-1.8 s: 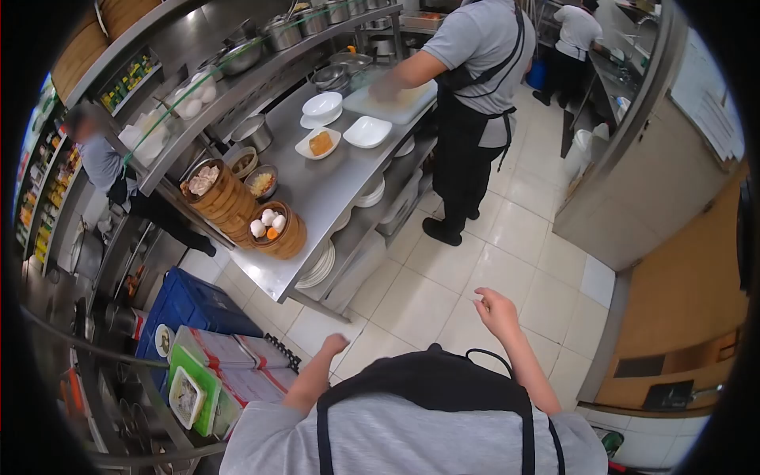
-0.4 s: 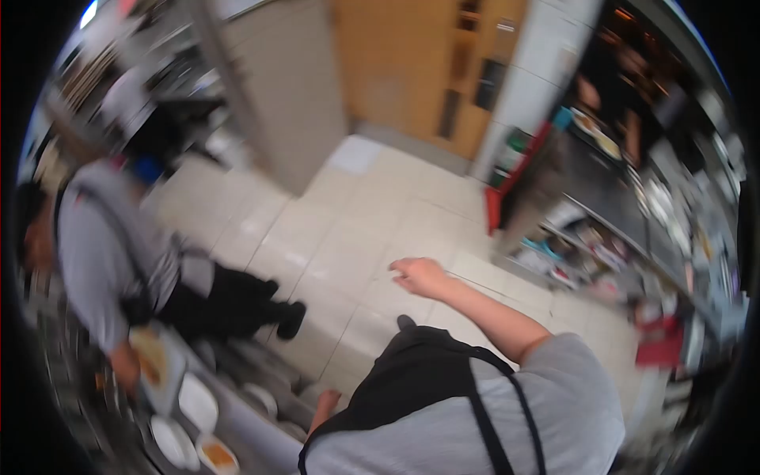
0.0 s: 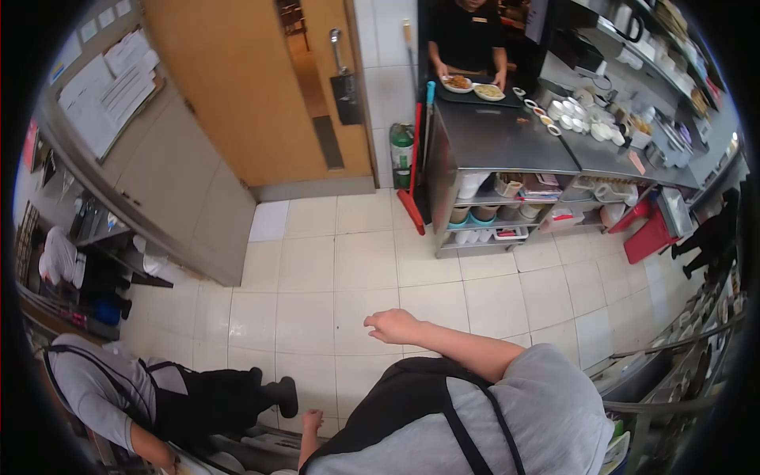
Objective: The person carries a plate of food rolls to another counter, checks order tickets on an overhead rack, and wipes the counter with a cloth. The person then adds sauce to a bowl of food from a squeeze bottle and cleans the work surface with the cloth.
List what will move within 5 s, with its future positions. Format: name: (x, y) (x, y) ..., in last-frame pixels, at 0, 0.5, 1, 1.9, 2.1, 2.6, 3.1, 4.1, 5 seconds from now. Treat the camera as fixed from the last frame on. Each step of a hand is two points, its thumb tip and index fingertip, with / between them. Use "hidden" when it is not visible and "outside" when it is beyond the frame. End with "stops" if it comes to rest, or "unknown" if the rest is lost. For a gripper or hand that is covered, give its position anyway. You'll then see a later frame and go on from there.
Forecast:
left hand: (321, 407)/(321, 409) (410, 363)/(404, 364) (411, 358)/(405, 360) (376, 459)/(376, 460) (365, 467)/(367, 468) (378, 460)/(383, 463) (292, 471)/(294, 469) outside outside
right hand: (372, 332)/(369, 323) (467, 268)/(465, 262) (473, 264)/(469, 258) (318, 403)/(309, 399) (307, 421)/(299, 418) (251, 424)/(246, 424) (259, 460)/(256, 461) outside outside

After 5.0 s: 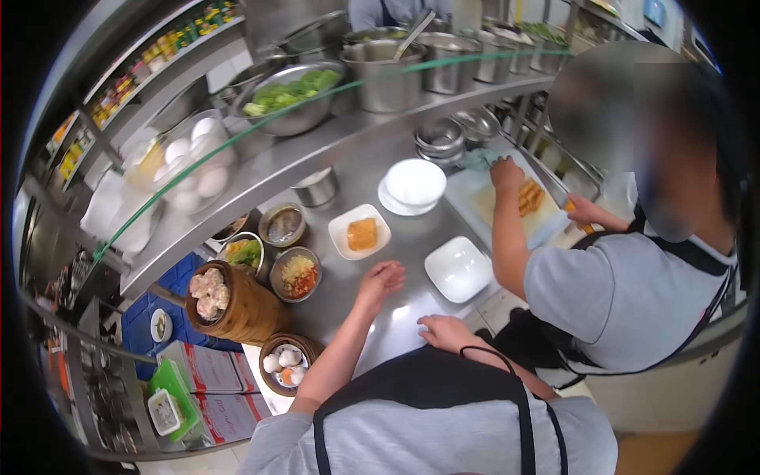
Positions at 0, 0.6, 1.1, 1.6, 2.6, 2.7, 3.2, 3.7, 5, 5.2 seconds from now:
white square plate for fried rolls: (458, 270) (458, 270) (459, 267) (453, 270) (439, 275) stops
left hand: (392, 262)/(396, 259) (256, 187)/(250, 181) (257, 186)/(254, 181) stops
right hand: (422, 331)/(420, 320) (402, 336)/(400, 325) (437, 307)/(436, 292) (441, 295)/(440, 294) (405, 325)/(398, 324) (411, 327)/(407, 328) stops

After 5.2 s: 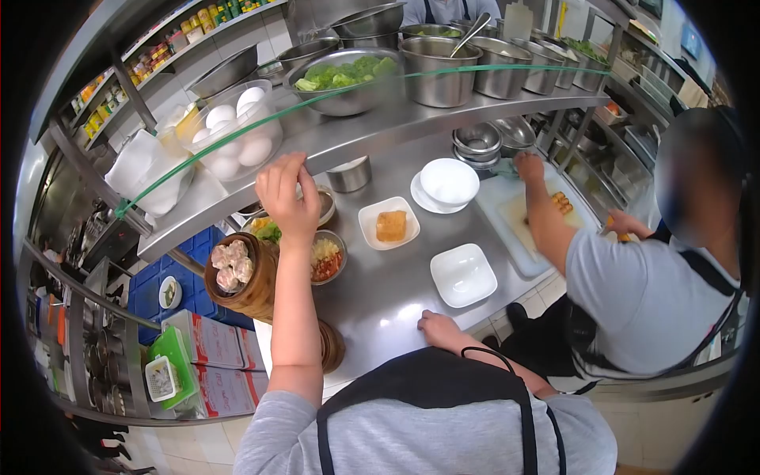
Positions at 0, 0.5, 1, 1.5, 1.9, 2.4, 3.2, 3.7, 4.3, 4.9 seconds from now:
right hand: (427, 326)/(422, 326) (428, 324)/(423, 323) (426, 319)/(422, 318) (425, 320)/(421, 319) (425, 329)/(422, 329) (424, 339)/(423, 336) (433, 344)/(429, 340) (431, 343)/(428, 340) (429, 340)/(423, 338) (427, 339)/(422, 338)

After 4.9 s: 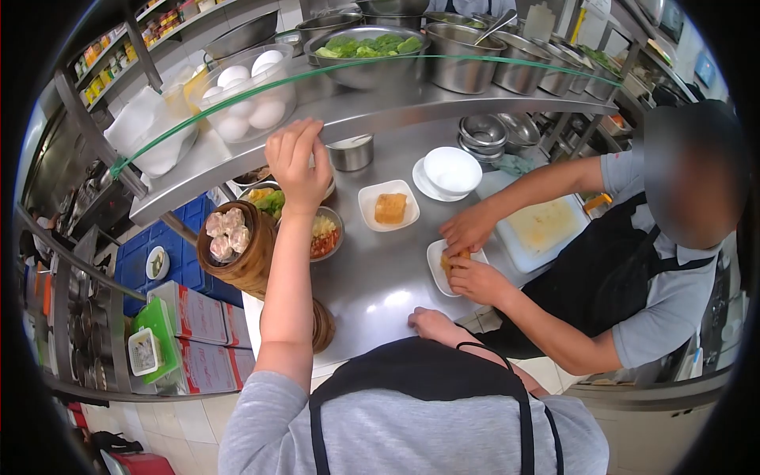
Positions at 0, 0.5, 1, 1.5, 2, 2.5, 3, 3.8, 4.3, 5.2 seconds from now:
white square plate for fried rolls: (456, 266) (456, 266) (456, 266) (456, 266) (445, 270) (397, 323) (306, 464) outside outside hidden
light wooden clothespin: hidden hidden (486, 281) (487, 261) (487, 242) (437, 257) (311, 415) outside outside hidden
left hand: (314, 135)/(319, 120) (321, 139)/(324, 126) (416, 232)/(414, 220) (432, 250)/(437, 246) (422, 273)/(424, 263) (383, 350)/(374, 332) outside outside outside unknown
right hand: (419, 324)/(414, 323) (423, 319)/(422, 319) (490, 278)/(490, 273) (480, 241)/(478, 237) (486, 223)/(479, 218) (437, 243)/(429, 242) (295, 405)/(296, 406) (268, 385)/(266, 380) outside unknown

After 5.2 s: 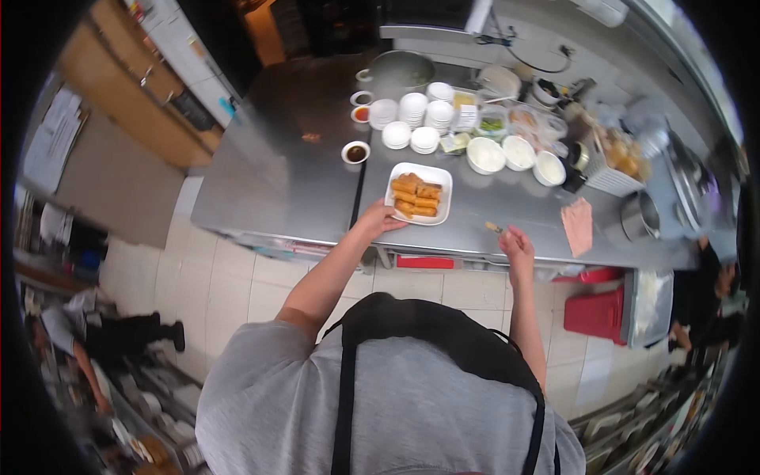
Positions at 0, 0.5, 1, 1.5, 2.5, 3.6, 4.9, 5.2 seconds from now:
white square plate for fried rolls: (418, 195) (419, 195) (419, 195) (419, 195) (408, 187) (347, 108) stops
light wooden clothespin: (494, 227) (455, 163) (458, 171) (461, 179) (416, 164) (281, 122) stops
dark brown clothespin: (311, 138) (311, 138) (314, 163) (410, 160) (416, 164) stops
pink cleaning cloth: (577, 226) (577, 226) (577, 226) (577, 226) (577, 226) (577, 226) (606, 245) (579, 215)
left hand: (393, 207)/(396, 197) (319, 150)/(310, 141) (315, 160)/(313, 157) (405, 150)/(404, 139) (378, 210)/(380, 203) (343, 119)/(340, 115) outside outside
right hand: (509, 231)/(507, 227) (499, 215)/(499, 209) (458, 173)/(454, 163) (466, 183)/(464, 179) (457, 159)/(458, 161) (545, 206)/(547, 197) (603, 233)/(614, 235) (571, 207)/(585, 205)

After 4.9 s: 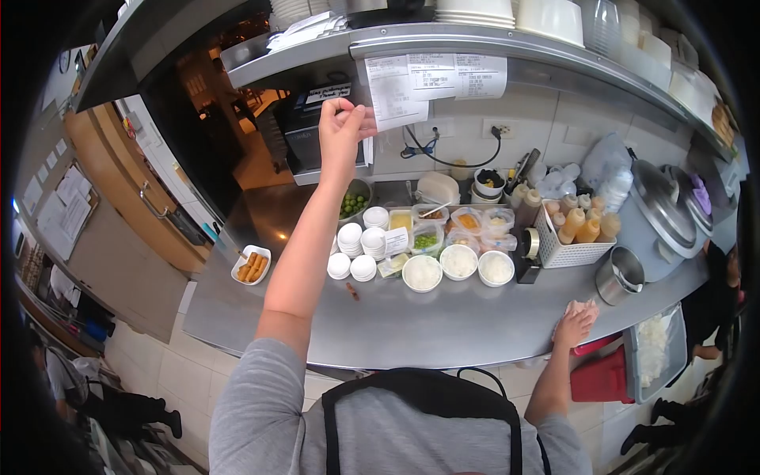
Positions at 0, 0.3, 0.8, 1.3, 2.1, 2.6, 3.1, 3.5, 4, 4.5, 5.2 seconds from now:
dark brown clothespin: (353, 291) (353, 291) (353, 291) (353, 291) (353, 291) (353, 291) (353, 291) (353, 291) (340, 299) (319, 311) hidden
long paper order ticket: (395, 91) (395, 91) (397, 89) outside (316, 21) (291, 43) stops
pink cleaning cloth: (576, 321) (538, 302) (537, 303) (536, 302) (537, 302) (536, 302) (451, 322) (370, 333) (554, 329) (367, 306) (505, 321)
left hand: (362, 103)/(353, 104) (366, 101)/(357, 100) (371, 83)/(363, 78) outside (300, 29)/(286, 3) outside unknown
right hand: (570, 310)/(585, 306) (528, 296)/(544, 288) stops

